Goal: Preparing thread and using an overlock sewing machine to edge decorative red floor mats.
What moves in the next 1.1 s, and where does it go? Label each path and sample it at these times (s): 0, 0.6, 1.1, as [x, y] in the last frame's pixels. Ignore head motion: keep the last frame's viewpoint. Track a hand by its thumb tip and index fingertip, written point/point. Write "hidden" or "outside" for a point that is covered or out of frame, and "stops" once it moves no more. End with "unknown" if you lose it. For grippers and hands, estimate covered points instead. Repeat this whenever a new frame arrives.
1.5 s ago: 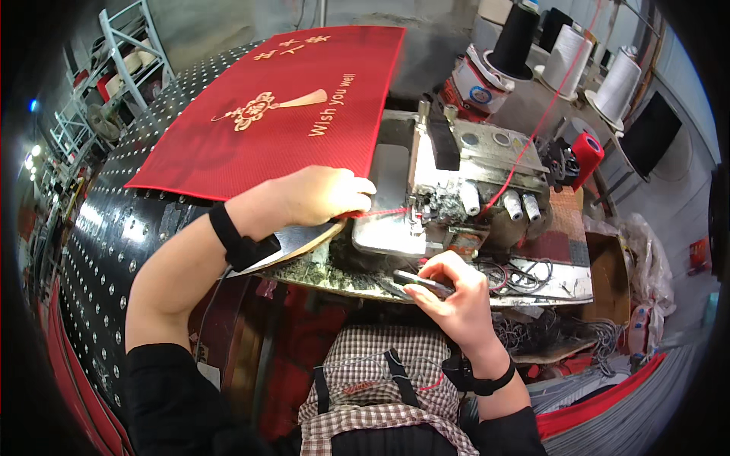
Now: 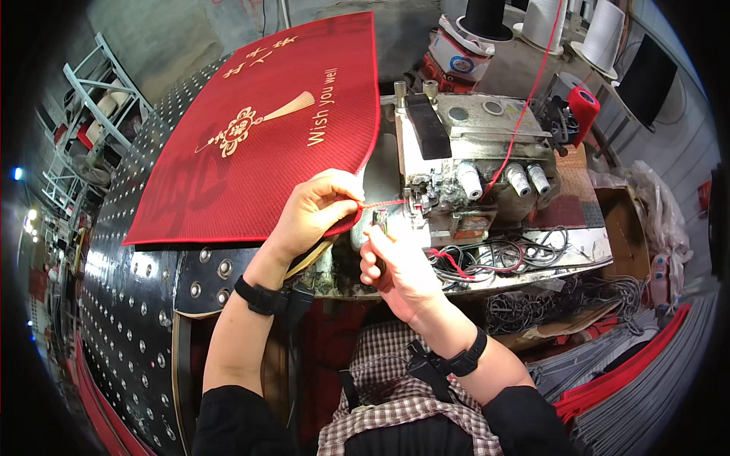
right hand: [376, 224]/[369, 237] [380, 211]/[365, 240] [389, 216]/[364, 236]

